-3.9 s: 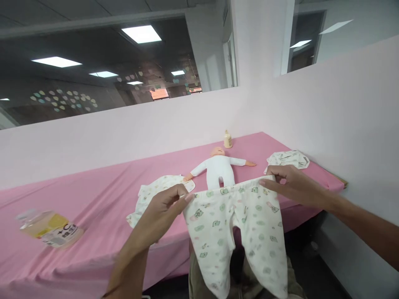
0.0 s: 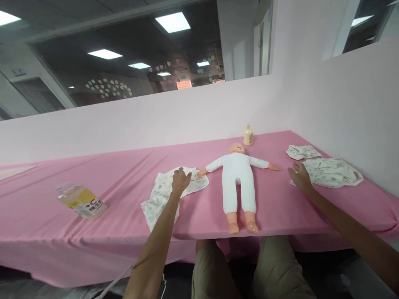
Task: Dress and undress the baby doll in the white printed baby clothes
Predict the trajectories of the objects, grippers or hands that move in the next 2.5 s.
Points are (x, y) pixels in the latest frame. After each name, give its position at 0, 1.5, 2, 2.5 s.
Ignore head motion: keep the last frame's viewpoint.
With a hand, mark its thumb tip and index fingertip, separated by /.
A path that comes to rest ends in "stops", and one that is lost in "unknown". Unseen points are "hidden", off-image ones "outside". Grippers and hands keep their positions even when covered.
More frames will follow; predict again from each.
white baby shirt with tan print: (176, 183) (206, 197) (227, 222) (223, 231)
left hand: (191, 171)/(183, 170) (191, 147)/(192, 149) (223, 203)/(225, 206) (227, 209)/(229, 205)
right hand: (289, 168)/(293, 162) (229, 160)/(227, 169) (237, 189)/(225, 192) (240, 186)/(222, 184)

